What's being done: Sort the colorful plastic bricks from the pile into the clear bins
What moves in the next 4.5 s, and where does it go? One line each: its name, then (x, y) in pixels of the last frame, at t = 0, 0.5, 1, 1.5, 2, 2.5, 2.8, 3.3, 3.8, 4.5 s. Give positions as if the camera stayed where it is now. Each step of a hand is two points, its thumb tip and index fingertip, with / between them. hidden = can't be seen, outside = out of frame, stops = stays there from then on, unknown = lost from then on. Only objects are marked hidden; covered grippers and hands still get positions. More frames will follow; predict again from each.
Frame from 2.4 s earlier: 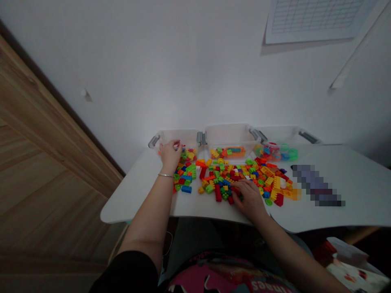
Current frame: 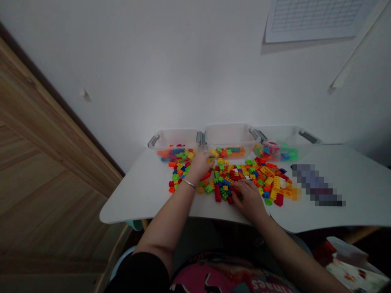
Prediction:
small green brick: (210, 160) (186, 139) hidden hidden hidden hidden hidden hidden hidden hidden
left hand: (213, 160)/(214, 156) (186, 142)/(190, 137) (190, 143)/(190, 142) (190, 142)/(190, 140) (213, 155)/(215, 153) (215, 167)/(221, 162) (218, 167)/(221, 164) (217, 167)/(216, 166) (217, 166)/(216, 161) (206, 150)/(207, 147)

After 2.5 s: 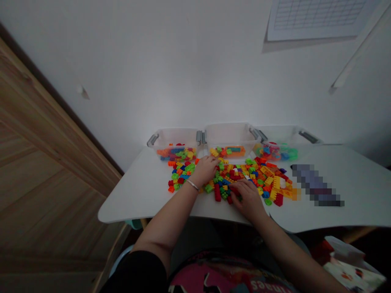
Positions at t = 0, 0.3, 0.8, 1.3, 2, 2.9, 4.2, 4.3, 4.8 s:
left hand: (215, 167)/(221, 162) (218, 167)/(221, 164) (217, 167)/(215, 166) (217, 166)/(216, 161) (206, 150)/(207, 147) (190, 143)/(189, 135) (218, 166)/(223, 161) (218, 165)/(222, 161) (212, 161)/(216, 156)

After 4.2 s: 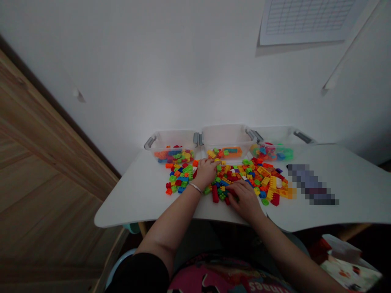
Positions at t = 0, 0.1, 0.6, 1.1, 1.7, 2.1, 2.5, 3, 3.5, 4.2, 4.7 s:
yellow brick: (217, 161) (217, 161) (212, 161) (178, 138) hidden hidden hidden hidden hidden hidden hidden
yellow brick: hidden hidden hidden hidden hidden (227, 169) (227, 169) (227, 169) (226, 168) (226, 167) (246, 139)
left hand: (215, 168)/(220, 162) (216, 167)/(219, 163) (210, 163)/(213, 158) (178, 142)/(174, 139) (177, 145)/(175, 144) (177, 150)/(177, 145) (196, 181)/(197, 170) (209, 189)/(208, 177) (209, 190)/(209, 180) stops

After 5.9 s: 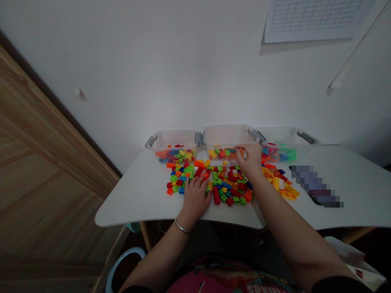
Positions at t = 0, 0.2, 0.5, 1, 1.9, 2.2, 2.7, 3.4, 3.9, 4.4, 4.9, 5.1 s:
small yellow brick: (225, 164) (225, 164) (225, 164) (227, 163) (234, 136) (230, 140) hidden hidden hidden hidden hidden hidden
right hand: (237, 150)/(234, 149) (229, 161)/(227, 157) (228, 166)/(226, 159) (228, 165)/(229, 164) (234, 139)/(236, 136) (232, 140)/(233, 142) (232, 141)/(232, 143) (233, 173)/(233, 171) (230, 173)/(231, 170) stops

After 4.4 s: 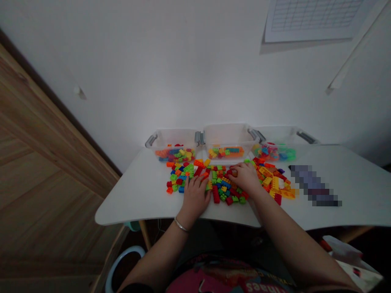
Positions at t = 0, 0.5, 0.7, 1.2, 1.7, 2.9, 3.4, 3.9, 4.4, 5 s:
red brick: (230, 171) (229, 170) (229, 170) (243, 141) (240, 143) hidden hidden hidden hidden hidden
blue brick: hidden hidden hidden (224, 184) (224, 184) (224, 184) (225, 181) (227, 179) (229, 174) (236, 155)
right hand: (228, 174)/(231, 170) (229, 173)/(230, 169) (229, 172)/(229, 169) (243, 144)/(245, 141) (239, 141)/(240, 140) (228, 183)/(229, 181) (230, 182)/(230, 179) (229, 181)/(229, 177) (232, 178)/(232, 174) (234, 159)/(236, 154)

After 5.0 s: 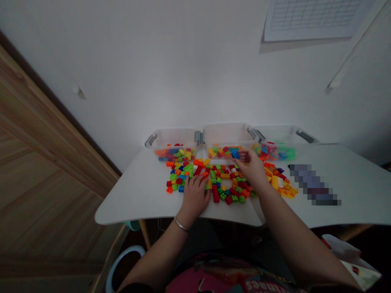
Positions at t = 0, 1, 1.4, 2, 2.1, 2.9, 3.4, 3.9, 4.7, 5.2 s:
long yellow brick: (225, 176) (225, 176) (225, 176) (225, 176) (224, 176) (224, 176) (234, 156) (244, 134) hidden hidden
right hand: (234, 159)/(236, 153) (237, 141)/(236, 143) (233, 144)/(236, 141) (224, 166)/(221, 164) (224, 172)/(222, 170) (228, 176)/(228, 174) (235, 160)/(236, 156) (243, 139)/(246, 137) (241, 140)/(243, 138) (233, 161)/(231, 159)

